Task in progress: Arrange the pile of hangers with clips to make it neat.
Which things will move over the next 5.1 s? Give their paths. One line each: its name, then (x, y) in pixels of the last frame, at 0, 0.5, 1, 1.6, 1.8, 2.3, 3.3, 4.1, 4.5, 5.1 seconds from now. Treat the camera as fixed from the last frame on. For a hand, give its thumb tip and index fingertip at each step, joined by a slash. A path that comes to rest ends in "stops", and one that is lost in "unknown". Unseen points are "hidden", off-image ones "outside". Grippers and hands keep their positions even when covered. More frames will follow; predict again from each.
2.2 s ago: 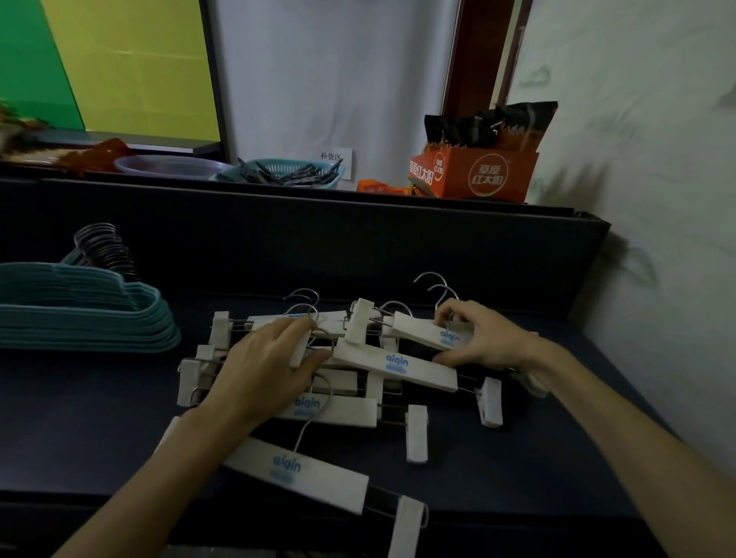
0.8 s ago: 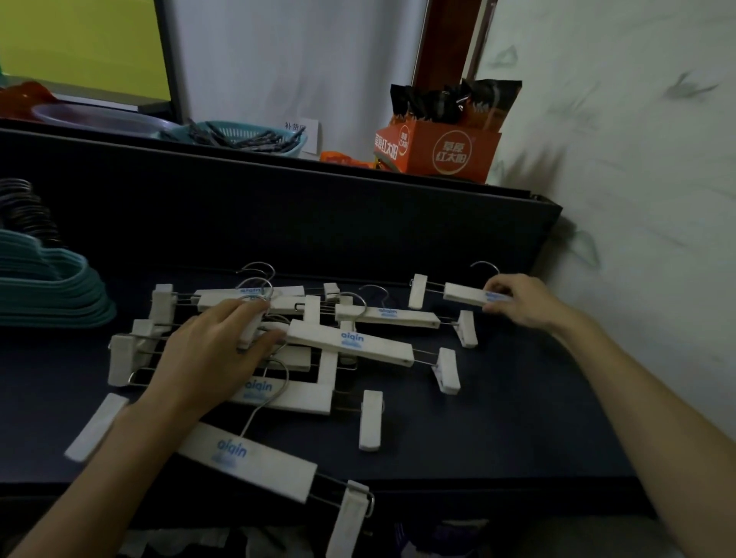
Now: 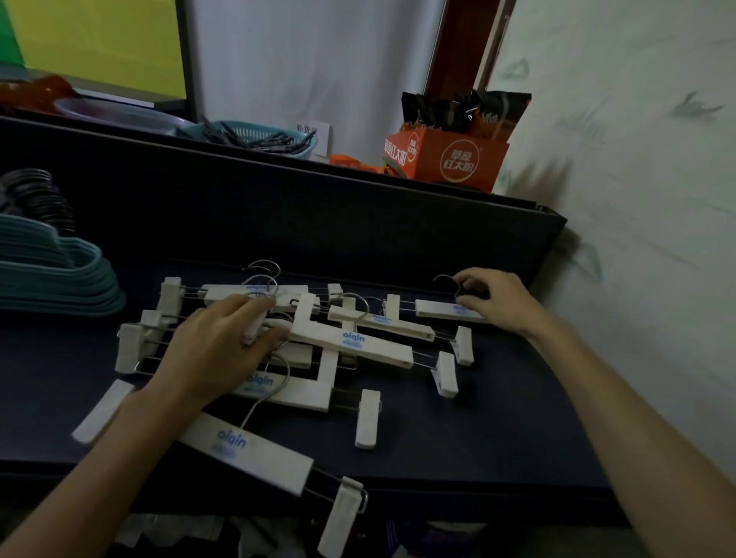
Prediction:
white clip hanger: (382, 322) (376, 320) (367, 312) (365, 290) (392, 286) (476, 308) (460, 339) stops
white clip hanger: (352, 342) (346, 341) (333, 338) (332, 335) (329, 326) (325, 301) (331, 314) (487, 361) (474, 383) (458, 366)
left hand: (286, 331)/(270, 304) (276, 327)/(262, 302) (265, 323)/(253, 298) (263, 324)/(250, 295) (256, 318)/(243, 287) (241, 300)/(233, 269) (267, 300)/(250, 277) (281, 324)/(265, 269) (277, 317)/(261, 274) (263, 317)/(251, 285)
right hand: (455, 303)/(451, 280) (393, 337)/(388, 320) (383, 323)/(378, 302) (385, 296)/(380, 273) (407, 293)/(405, 270) (492, 325)/(489, 304) (323, 331)/(324, 288) (482, 378)/(479, 346) (466, 395)/(464, 362) (409, 382)/(407, 345)

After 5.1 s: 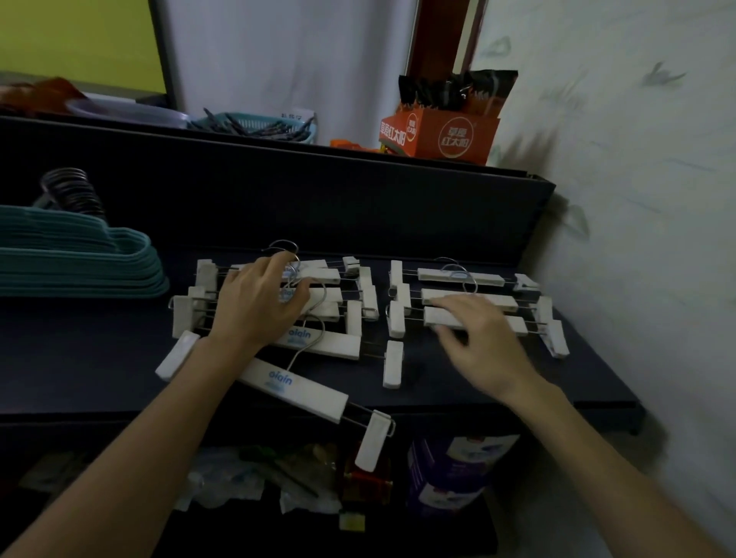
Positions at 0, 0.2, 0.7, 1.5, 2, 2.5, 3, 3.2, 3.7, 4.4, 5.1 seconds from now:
white clip hanger: (283, 385) (283, 385) (283, 381) (488, 348) (514, 343) (487, 333) (462, 313) stops
white clip hanger: (316, 312) (316, 312) (316, 312) (316, 312) (316, 312) (316, 312) (277, 308) (238, 304) (209, 299) stops
white clip hanger: (311, 276) (311, 276) (311, 276) (311, 276) (311, 276) (311, 276) (311, 276) (311, 276) (311, 276) (311, 276) (295, 265)
white clip hanger: (301, 266) (301, 266) (301, 266) (301, 266) (301, 266) (301, 266) (301, 266) (301, 266) (301, 266) (273, 258) (282, 238)
left hand: (303, 284)/(287, 259) (303, 279)/(286, 259) (274, 276)/(260, 251) (318, 310)/(316, 293) (400, 353)/(379, 330) (382, 348)/(344, 339) (300, 314)/(279, 308) (246, 283)/(234, 272) (239, 259)/(229, 246) (244, 255)/(225, 249) (249, 249)/(237, 225)
right hand: (435, 328)/(430, 299) (311, 391)/(316, 354) (306, 398)/(299, 357) (515, 370)/(505, 336) (534, 356)/(523, 329) (498, 346)/(491, 324) (430, 312)/(425, 280) (371, 278)/(369, 251) (340, 253)/(344, 251) (336, 262)/(339, 239) (348, 256)/(357, 228)

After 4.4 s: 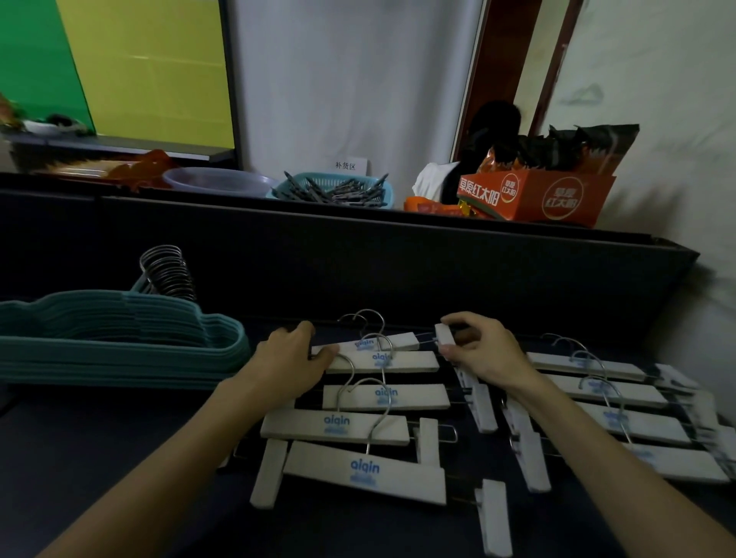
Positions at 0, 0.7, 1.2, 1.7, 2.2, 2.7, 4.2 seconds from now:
white clip hanger: (382, 361) (393, 353) (387, 355) (381, 374) (381, 377) (382, 373) (374, 379)
white clip hanger: (368, 344) (380, 322) (375, 324) (380, 353) stops
left hand: (337, 341)/(312, 329) (345, 336)/(330, 306) (343, 344)/(333, 336) (344, 356)/(327, 357) (339, 366)/(322, 356) (326, 370)/(327, 356) (304, 371)/(307, 371)
right hand: (438, 349)/(439, 320) (453, 342)/(461, 308) (447, 340)/(452, 314) (443, 351)/(445, 324) (450, 353)/(450, 334) (450, 375)/(461, 367) (452, 385)/(438, 372)

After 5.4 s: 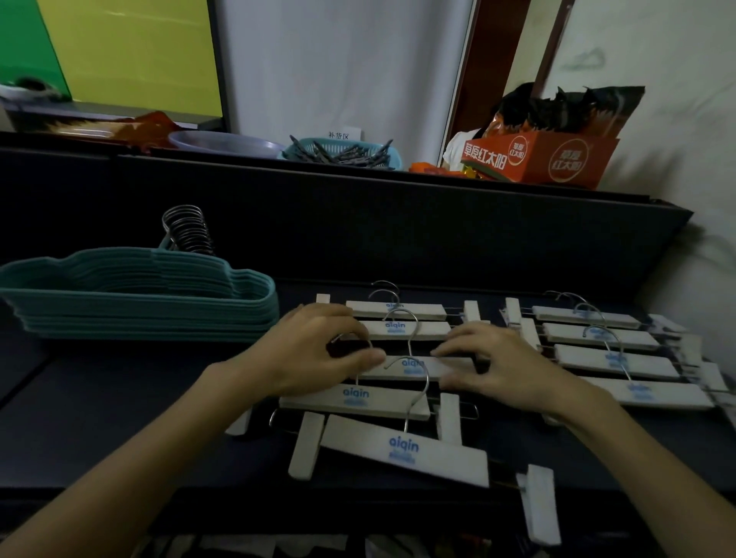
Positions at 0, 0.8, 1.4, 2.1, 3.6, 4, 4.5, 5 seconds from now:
white clip hanger: (404, 451) (404, 451) (415, 428) (456, 437) (444, 423) (447, 426) (455, 427) (483, 453)
white clip hanger: (354, 399) (354, 399) (352, 377) (397, 389) (406, 382) stops
white clip hanger: (414, 368) (404, 360) stops
left hand: (386, 355)/(374, 339) (386, 405)/(366, 346) (274, 390)/(270, 357) (303, 399)/(301, 377) (311, 403)/(312, 369) (304, 407)/(306, 364) (300, 408)/(304, 371) (388, 463)/(359, 402)
right hand: (439, 377)/(428, 352) (453, 358)/(438, 343) (446, 439)/(432, 393) (492, 455)/(478, 406) (481, 432)/(465, 391) (479, 437)/(465, 394) (494, 443)/(481, 404) (518, 460)/(507, 426)

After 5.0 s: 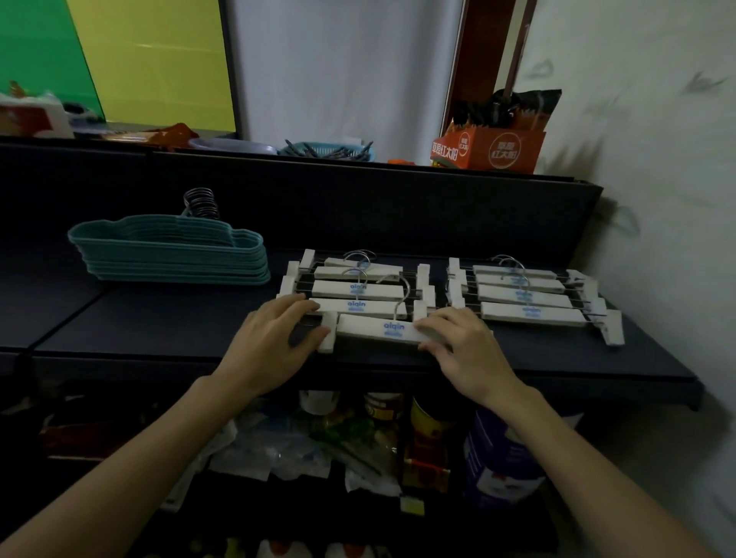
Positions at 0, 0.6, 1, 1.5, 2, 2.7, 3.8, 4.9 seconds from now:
white clip hanger: (392, 330) (350, 324) (349, 324) (352, 323) (351, 323) (351, 324) (352, 321) (353, 310)
white clip hanger: (363, 266) (363, 266) (363, 266) (359, 260) (347, 259) (350, 263) (349, 260) (352, 256)
left hand: (325, 329)/(314, 305) (309, 338)/(296, 309) (319, 333)/(311, 311) (327, 327)/(318, 310) (326, 329)/(316, 309) (327, 320)/(323, 301) (336, 320)/(328, 299) (337, 310)/(327, 298)
right hand: (424, 344)/(418, 323) (379, 338)/(380, 319) (404, 284)/(403, 274) (380, 261)/(392, 282) (368, 258)/(376, 279) (406, 265)/(410, 268) (404, 261)/(401, 260) (406, 256)/(405, 248)

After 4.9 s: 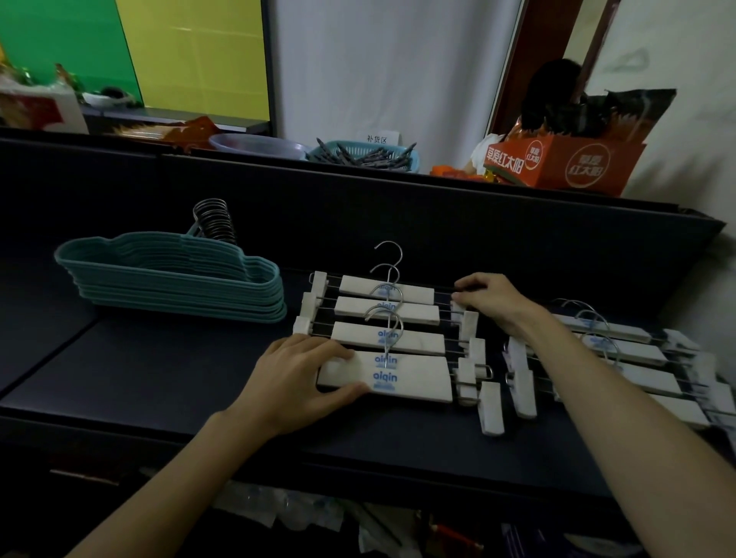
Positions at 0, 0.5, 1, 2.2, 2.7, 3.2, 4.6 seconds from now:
white clip hanger: (635, 377) (635, 377) (635, 377) (635, 377) (638, 377) (649, 384) (649, 384)
white clip hanger: (673, 410) (673, 410) (673, 410) (673, 410) (662, 411) (666, 423) (666, 423)
left hand: (364, 386)/(353, 357) (362, 391)/(352, 352) (356, 402)/(350, 364) (609, 420)/(572, 355) (648, 418)/(591, 354) (595, 364)/(567, 327) (576, 348)/(534, 327)
right hand: (453, 297)/(452, 285) (453, 297)/(448, 291) (454, 296)/(450, 292) (688, 412)/(696, 367) (686, 385)/(677, 353) (693, 354)/(693, 330) (692, 345)/(676, 355)

